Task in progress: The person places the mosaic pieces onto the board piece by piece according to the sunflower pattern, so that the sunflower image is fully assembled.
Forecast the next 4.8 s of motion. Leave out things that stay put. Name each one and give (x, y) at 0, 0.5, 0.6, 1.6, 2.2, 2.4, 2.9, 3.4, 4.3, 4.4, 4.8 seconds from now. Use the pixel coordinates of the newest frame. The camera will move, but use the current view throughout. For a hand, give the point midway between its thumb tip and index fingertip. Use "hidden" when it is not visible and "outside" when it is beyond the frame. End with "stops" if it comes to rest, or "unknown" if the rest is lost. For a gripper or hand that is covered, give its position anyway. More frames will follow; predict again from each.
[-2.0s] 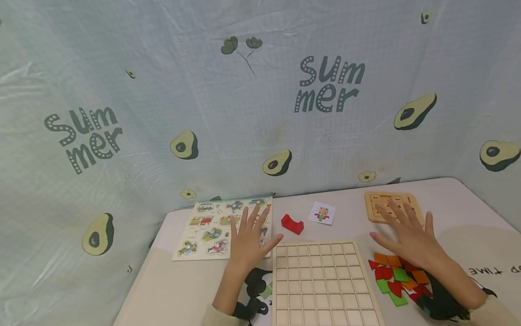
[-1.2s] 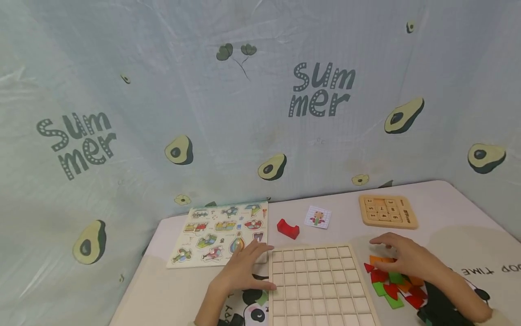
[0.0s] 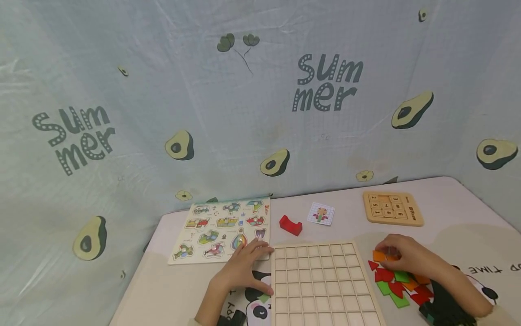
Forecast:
orange square tile: (379, 256) (372, 254) (366, 255) (330, 262) (316, 261) stops
right hand: (374, 259) (366, 257) (359, 258) (325, 263) (312, 264) (312, 264) (316, 264) (333, 262) (363, 268) stops

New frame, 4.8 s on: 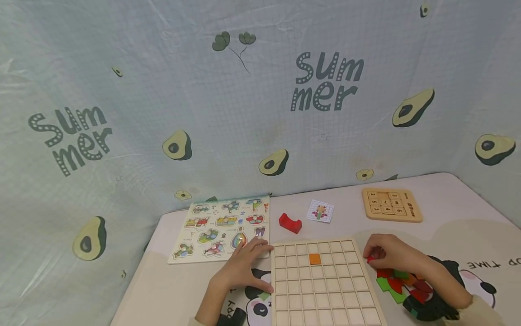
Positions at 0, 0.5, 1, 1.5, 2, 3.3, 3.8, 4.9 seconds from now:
red triangle tile: (370, 260) (367, 252) (350, 255) (335, 258) (325, 260) stops
right hand: (362, 262) (359, 255) (344, 256) (328, 261) (320, 261) (335, 256) (357, 260) (369, 270)

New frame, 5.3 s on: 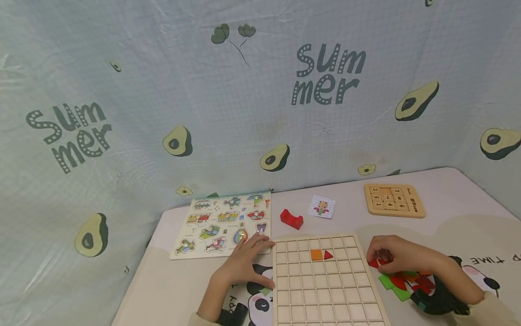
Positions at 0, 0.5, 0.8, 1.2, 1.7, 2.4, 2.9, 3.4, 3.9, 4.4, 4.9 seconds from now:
red triangle tile: (374, 264) (366, 256) (353, 257) (331, 256) (316, 259) (304, 257) stops
right hand: (370, 266) (362, 260) (348, 261) (329, 260) (312, 262) (302, 259) (302, 258) (304, 256) (303, 260) (303, 258) (319, 254)

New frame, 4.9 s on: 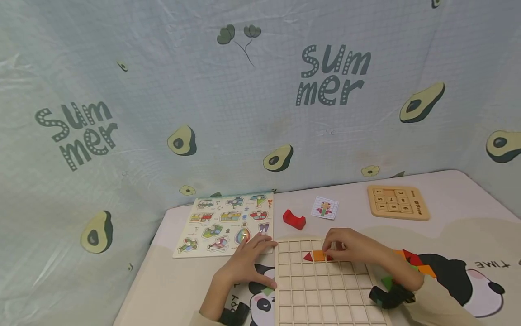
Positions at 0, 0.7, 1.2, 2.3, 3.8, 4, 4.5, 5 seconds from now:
orange round tile: hidden hidden hidden hidden (402, 267) (398, 265) (399, 261) (386, 262)
right hand: (321, 254) (361, 252) (383, 256) (393, 265) (394, 268) (391, 268) (391, 262) (380, 265)

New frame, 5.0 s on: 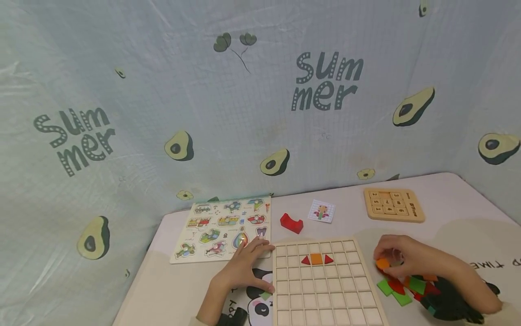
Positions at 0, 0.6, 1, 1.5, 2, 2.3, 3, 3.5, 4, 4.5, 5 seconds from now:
orange round tile: (383, 264) (361, 269) (340, 276) (326, 274) (318, 271) stops
right hand: (377, 266) (353, 273) (333, 279) (320, 277) (314, 276) (316, 275) (338, 266) (360, 263) (378, 254) (382, 255) (376, 253)

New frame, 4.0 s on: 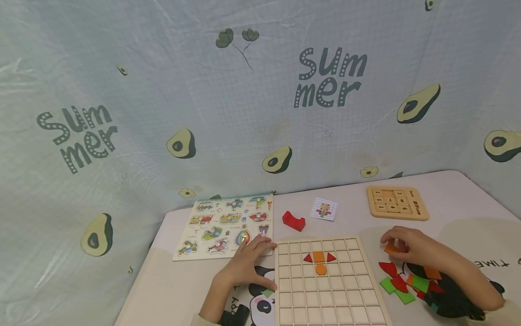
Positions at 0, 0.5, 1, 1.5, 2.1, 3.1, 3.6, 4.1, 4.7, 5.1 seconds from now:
orange square tile: (392, 248) (391, 251) (385, 248) (376, 251) (359, 260) (337, 269) stops
right hand: (381, 252) (385, 253) (379, 252) (367, 254) (350, 261) (334, 274) (331, 273) (342, 269) (374, 262) (391, 261)

